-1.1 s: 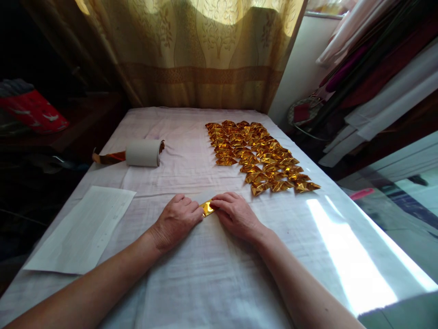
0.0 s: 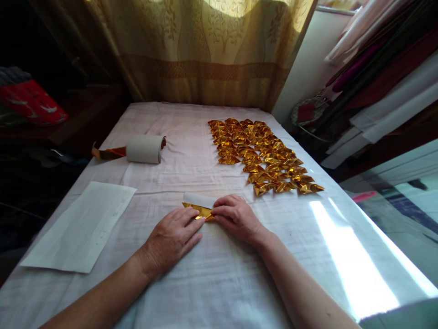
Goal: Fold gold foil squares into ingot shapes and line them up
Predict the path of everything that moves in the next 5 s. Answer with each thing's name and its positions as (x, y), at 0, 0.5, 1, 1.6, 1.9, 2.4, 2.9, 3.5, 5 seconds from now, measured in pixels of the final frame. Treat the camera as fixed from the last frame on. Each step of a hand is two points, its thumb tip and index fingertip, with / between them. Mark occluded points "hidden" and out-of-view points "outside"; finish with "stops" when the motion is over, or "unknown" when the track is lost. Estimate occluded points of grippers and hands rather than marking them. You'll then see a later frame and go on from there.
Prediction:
left hand: (198, 232)/(204, 220) (198, 233)/(205, 217) (201, 234)/(205, 219) (201, 232)/(205, 218) (201, 234)/(205, 218) (201, 232)/(206, 217) (186, 215)/(192, 207) (187, 214)/(191, 206) (188, 211)/(188, 209)
right hand: (213, 216)/(209, 215) (211, 209)/(214, 212) (212, 208)/(215, 212) (214, 206)/(212, 208) (207, 207)/(214, 208) (215, 210)/(207, 209) (209, 220)/(205, 212) (205, 223)/(206, 213) (209, 205)/(210, 206)

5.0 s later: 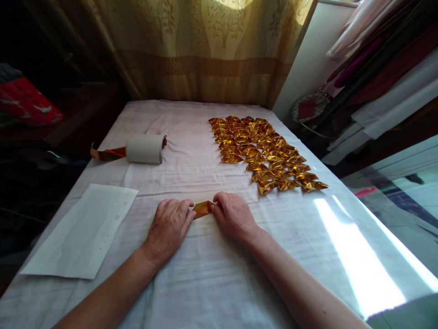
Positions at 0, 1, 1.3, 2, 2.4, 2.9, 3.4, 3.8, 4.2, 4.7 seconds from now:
gold foil piece folded into an ingot: (202, 209) (200, 209) (203, 208) (203, 208) (210, 206) (214, 207) (216, 208) (201, 207) stops
left hand: (192, 212)/(193, 210) (193, 213)/(198, 207) (191, 214)/(196, 208) (179, 220)/(183, 217) (207, 211)/(207, 204) (207, 212)/(214, 204) (211, 208)/(213, 212) (193, 218)/(201, 220) (200, 220)/(201, 221) (201, 224)/(200, 225)
right hand: (213, 205)/(214, 206) (203, 221)/(201, 200) (212, 220)/(209, 201) (211, 220)/(212, 200) (212, 220)/(213, 200) (216, 220)/(213, 200) (225, 212)/(215, 203) (215, 221)/(208, 221) (211, 223)/(204, 223) (211, 220)/(208, 222)

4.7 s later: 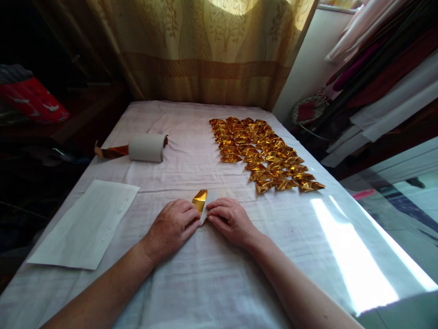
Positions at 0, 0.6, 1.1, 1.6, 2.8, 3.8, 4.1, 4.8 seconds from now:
left hand: (200, 220)/(199, 221) (202, 220)/(198, 222) (202, 219)/(198, 222) (201, 219)/(198, 221) (199, 220)/(198, 219) (202, 234)/(215, 216) (203, 235)/(212, 218) (204, 235)/(212, 217)
right hand: (209, 216)/(207, 218) (207, 214)/(208, 218) (205, 216)/(208, 216) (209, 213)/(207, 214) (221, 203)/(213, 200) (217, 210)/(213, 207) stops

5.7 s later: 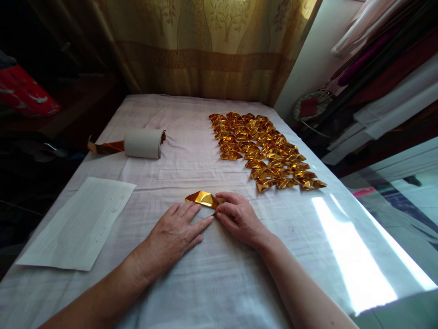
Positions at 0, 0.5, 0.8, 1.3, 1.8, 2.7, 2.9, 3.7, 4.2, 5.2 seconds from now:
left hand: (203, 234)/(211, 218) (203, 236)/(211, 218) (203, 235)/(212, 217) (202, 235)/(211, 216) (203, 235)/(210, 217) (182, 208)/(187, 198) (187, 209)/(190, 200) (194, 213)/(192, 206) (194, 215)/(191, 207) (186, 209)/(194, 206)
right hand: (218, 212)/(215, 213) (216, 213)/(215, 214) (216, 213)/(211, 214) (220, 212)/(217, 205) (219, 209)/(217, 202) (213, 215)/(209, 211) (212, 215)/(209, 210) (209, 216)/(206, 208) (206, 218)/(207, 209) (211, 213)/(206, 209)

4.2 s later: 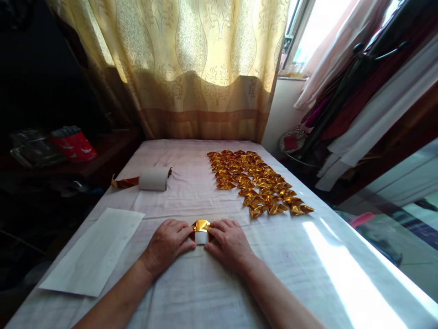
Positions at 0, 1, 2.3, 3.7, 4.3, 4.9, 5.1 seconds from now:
left hand: (195, 241)/(193, 233) (188, 235)/(195, 232) (193, 228)/(194, 228) (193, 230)/(199, 227) (188, 240)/(195, 231) (198, 232)/(199, 229) (197, 231)/(198, 229)
right hand: (206, 245)/(207, 236) (210, 239)/(206, 235) (213, 228)/(211, 230) (206, 240)/(206, 220) (206, 240)/(206, 221) (209, 237)/(207, 221) (214, 230)/(210, 222)

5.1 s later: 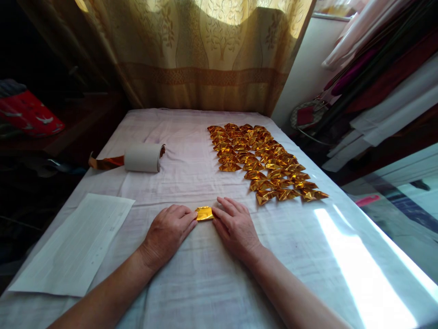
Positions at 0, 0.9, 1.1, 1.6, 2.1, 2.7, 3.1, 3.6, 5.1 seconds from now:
gold foil piece folded into an ingot: (204, 214) (203, 213) (202, 211) (202, 213) (204, 213) (202, 214) (203, 214) (206, 212) (233, 175)
left hand: (196, 221)/(196, 218) (191, 217)/(194, 211) stops
right hand: (216, 218)/(210, 209) (216, 214)/(211, 213) (214, 216)/(210, 211) (219, 215)/(211, 214) (221, 214)/(215, 210) (219, 215)/(213, 216) (217, 215)/(212, 217) (220, 213)/(216, 213) (229, 187)/(227, 187)

